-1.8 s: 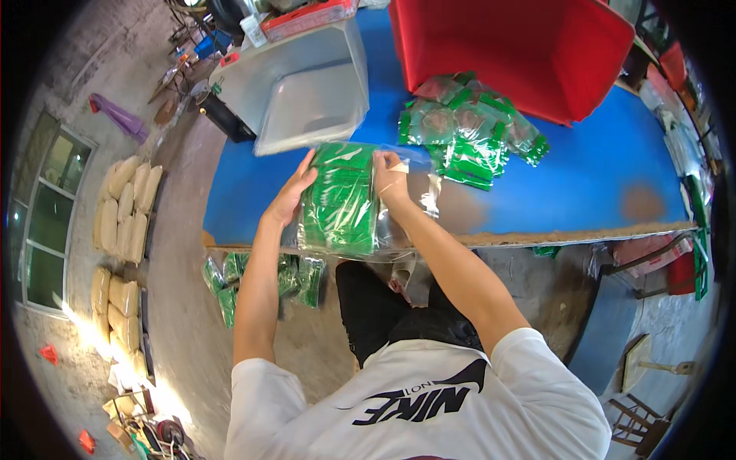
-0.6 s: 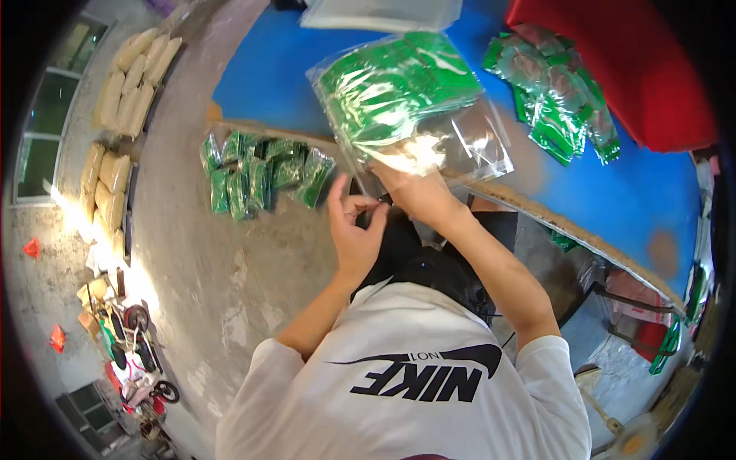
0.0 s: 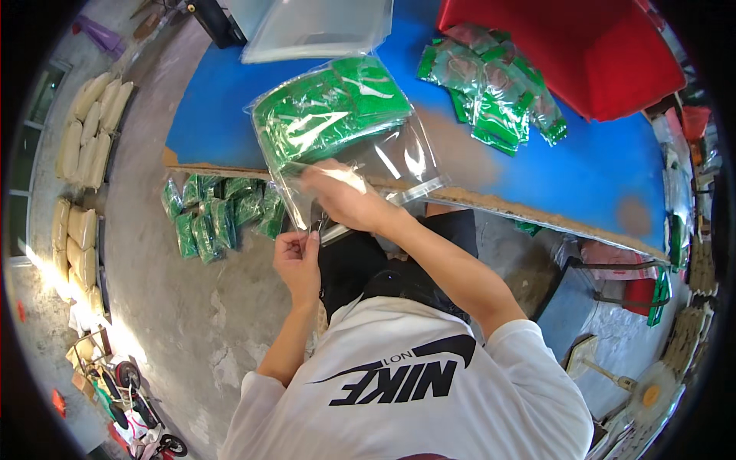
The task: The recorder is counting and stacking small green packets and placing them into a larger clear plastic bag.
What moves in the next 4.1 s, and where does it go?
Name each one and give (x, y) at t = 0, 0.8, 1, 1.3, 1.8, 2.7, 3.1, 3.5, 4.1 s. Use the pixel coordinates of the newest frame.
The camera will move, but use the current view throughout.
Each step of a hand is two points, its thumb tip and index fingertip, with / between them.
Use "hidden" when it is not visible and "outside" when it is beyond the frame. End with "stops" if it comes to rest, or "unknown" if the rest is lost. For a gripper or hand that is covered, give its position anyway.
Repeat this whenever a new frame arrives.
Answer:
clear bag filled with green packets: (337, 124) (335, 119) (332, 122) (338, 120) (375, 120) (352, 127) (332, 61) (347, 85) (353, 125)
thin adhesive backing strip: (385, 207) (376, 202) (375, 205) (380, 205) (556, 304) hidden hidden hidden hidden
left hand: (315, 233)/(305, 236) (308, 234)/(309, 235) (301, 240)/(306, 241) (262, 147)/(253, 131) (322, 110)/(292, 76) (286, 198)/(289, 194) (189, 35)/(200, 32) (210, 66)/(220, 67) (232, 131)/(243, 136)
right hand: (327, 189)/(315, 183) (324, 223)/(317, 215) (321, 240)/(323, 231) (327, 242)/(329, 236) (562, 298)/(558, 296) (445, 183)/(439, 173) outside (485, 29)/(477, 34) (452, 100)/(443, 122)

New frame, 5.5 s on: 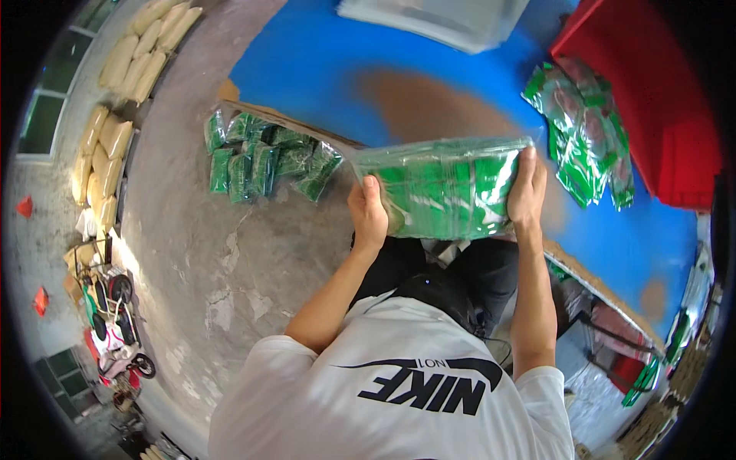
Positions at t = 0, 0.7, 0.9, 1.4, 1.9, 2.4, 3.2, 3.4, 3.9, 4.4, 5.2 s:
clear bag filled with green packets: (444, 191) (239, 153) (239, 153) hidden hidden hidden hidden hidden hidden hidden hidden
stack of green packets: hidden hidden hidden (520, 210) (434, 190) (426, 183) (445, 189) (453, 203) (410, 174) (466, 206) (461, 199)
single green packet: hidden hidden hidden hidden hidden hidden (454, 139) (478, 102) (522, 270) hidden hidden
left hand: (363, 173)/(379, 171) (241, 175)/(267, 169) (323, 179)/(362, 188) (464, 257)/(475, 217) (431, 210)/(433, 196) (433, 201)/(433, 188) (443, 215)/(443, 195) (447, 226)/(446, 204) (402, 197)/(401, 174) (459, 232)/(460, 206) (453, 222)/(456, 209)
right hand: (527, 145)/(505, 155) (566, 117)/(595, 103) (518, 127)/(544, 104) (505, 246)/(519, 221) (479, 228)/(499, 198) (481, 196)/(477, 172) (480, 133)/(486, 126) (504, 119)/(501, 120) (532, 277)/(528, 272) (517, 273)/(510, 270) (524, 205)/(531, 177)

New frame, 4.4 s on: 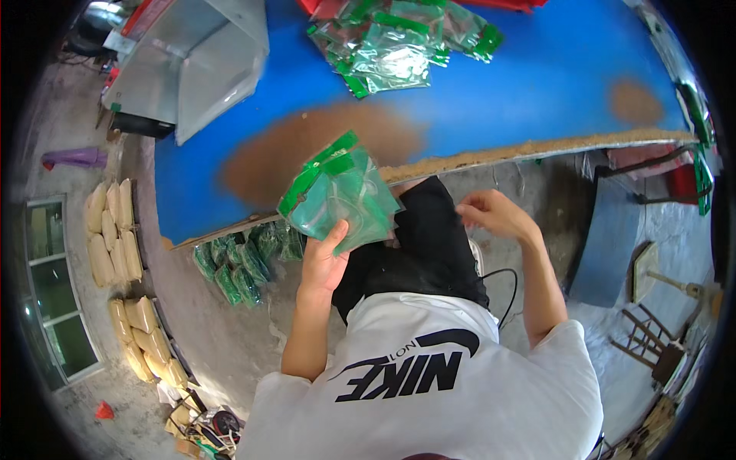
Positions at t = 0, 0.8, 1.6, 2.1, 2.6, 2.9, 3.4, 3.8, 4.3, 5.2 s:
loose pile of green packets: (397, 44) (397, 44) (379, 45) (377, 47) (372, 50) (371, 50) (374, 50) (369, 42) (359, 43) (370, 90)
stack of green packets: (339, 198) (339, 193) (331, 210) (332, 202) (324, 206) (329, 197) (324, 204) (335, 201) (328, 208) (314, 221)
left hand: (343, 223)/(341, 199) (343, 216)/(346, 202) (335, 235)/(334, 212) (334, 229)/(334, 207) (330, 233)/(330, 211) (329, 230)/(329, 207) (328, 233)/(328, 209) (333, 233)/(335, 208) (329, 243)/(332, 212) (317, 245)/(321, 220)
right hand: (463, 202)/(461, 203) (385, 152)/(376, 123) (398, 81)/(406, 40) (386, 109)/(401, 81) (361, 118)/(370, 81) (354, 119)/(358, 87) (386, 133)/(404, 104) (383, 76)/(404, 47) (392, 73)/(411, 42) (359, 106)/(336, 73)

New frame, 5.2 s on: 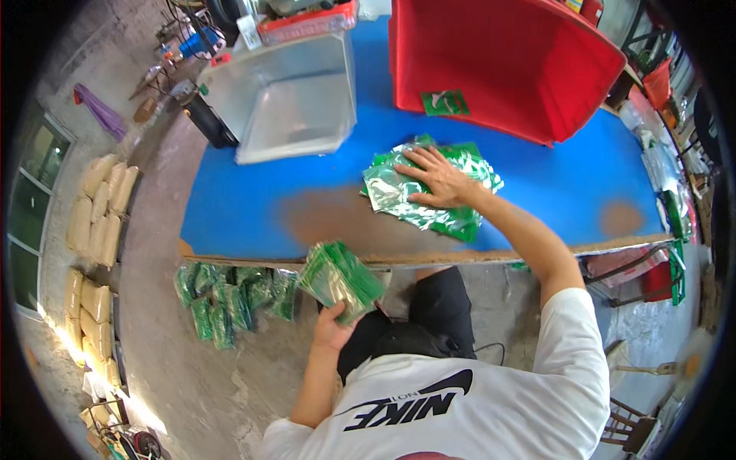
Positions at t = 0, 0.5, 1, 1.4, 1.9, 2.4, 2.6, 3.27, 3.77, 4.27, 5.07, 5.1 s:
stack of green packets: (340, 282) (343, 269) (346, 273) (351, 282) (338, 283) (326, 281) (326, 281) (364, 276) (345, 272) (340, 283) (335, 280) (332, 281)
left hand: (341, 304)/(345, 283) (346, 295)/(344, 273) (347, 299)/(355, 277) (351, 305)/(354, 282) (336, 316)/(338, 286) (324, 311)/(324, 285) (315, 313)/(321, 288) (345, 308)/(353, 286) (333, 299)/(347, 275) (331, 316)/(337, 289) (325, 312)/(337, 286) (323, 313)/(335, 287)
right hand: (410, 196)/(399, 162) (384, 283)/(374, 260) (382, 270)/(371, 252) (407, 252)/(405, 225) (369, 224)/(382, 205) (376, 244)/(384, 210) (386, 282)/(376, 274) (402, 254)/(404, 228) (392, 278)/(382, 257) (400, 248)/(406, 200) (399, 203)/(416, 177) (392, 221)/(408, 190)

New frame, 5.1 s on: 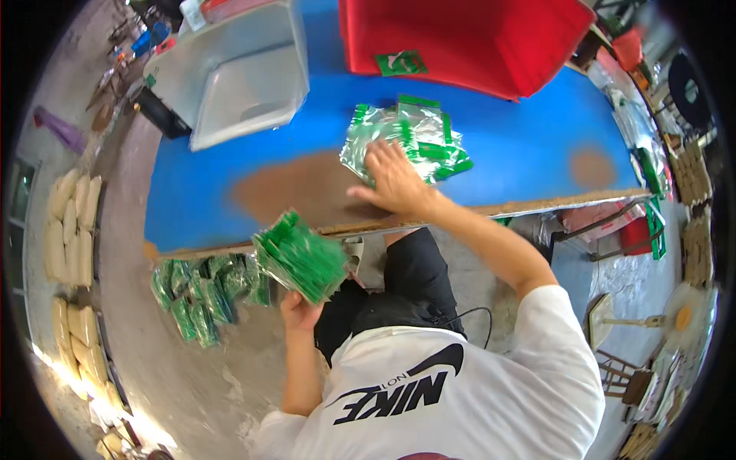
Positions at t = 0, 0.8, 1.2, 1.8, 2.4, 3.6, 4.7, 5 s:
loose pile of green packets: (407, 140) (394, 157) (394, 157) (394, 157) (429, 125) stops
stack of green packets: (300, 256) (315, 241) (302, 255) (299, 251) (302, 237) (322, 158) (323, 174) (338, 196)
left hand: (295, 293)/(304, 263) (308, 285)/(317, 258) (292, 296)/(299, 267) (289, 285)/(305, 252) (290, 274)/(294, 244) (331, 193)/(293, 150) (329, 208)/(302, 163) (335, 221)/(306, 161)
right hand: (357, 185)/(371, 151) (363, 210)/(361, 187) (349, 225)/(348, 205) (339, 229)/(339, 207) (389, 123)/(413, 95) (330, 192)/(346, 145) (329, 202)/(338, 125) (339, 219)/(333, 167)

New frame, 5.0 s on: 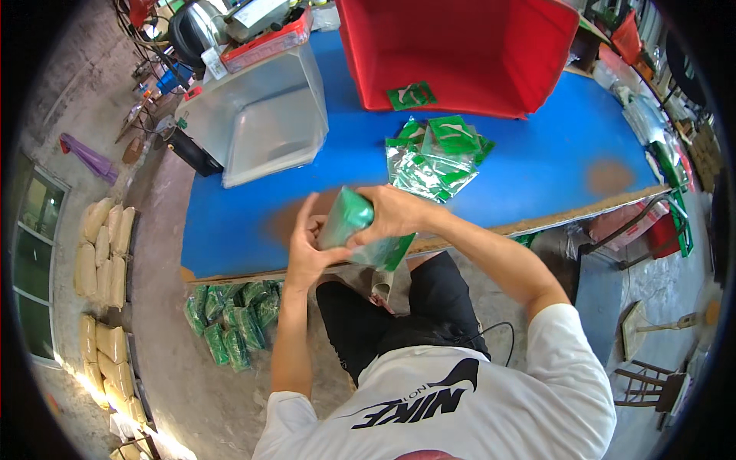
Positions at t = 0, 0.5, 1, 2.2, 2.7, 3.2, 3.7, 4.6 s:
stack of green packets: (359, 228) (360, 228) (407, 226) (391, 210) (378, 212) (378, 236) (380, 226) (315, 230)
large clear plastic bag: hidden hidden (276, 155) (286, 210) (297, 218) (309, 224) (317, 219) (312, 216)
left hand: (357, 250)/(329, 198) (312, 203)/(318, 183) (288, 152)/(279, 159) (312, 178)/(299, 196) (324, 208)/(315, 224) (322, 209)/(314, 230) (324, 203)/(323, 227) (351, 217)/(342, 234)
right hand: (360, 248)/(353, 202) (355, 225)/(357, 200) (424, 202)/(411, 203) (407, 189)/(393, 192) (374, 191)/(372, 196) (361, 222)/(362, 222) (363, 211)/(368, 216) (318, 222)/(313, 225)

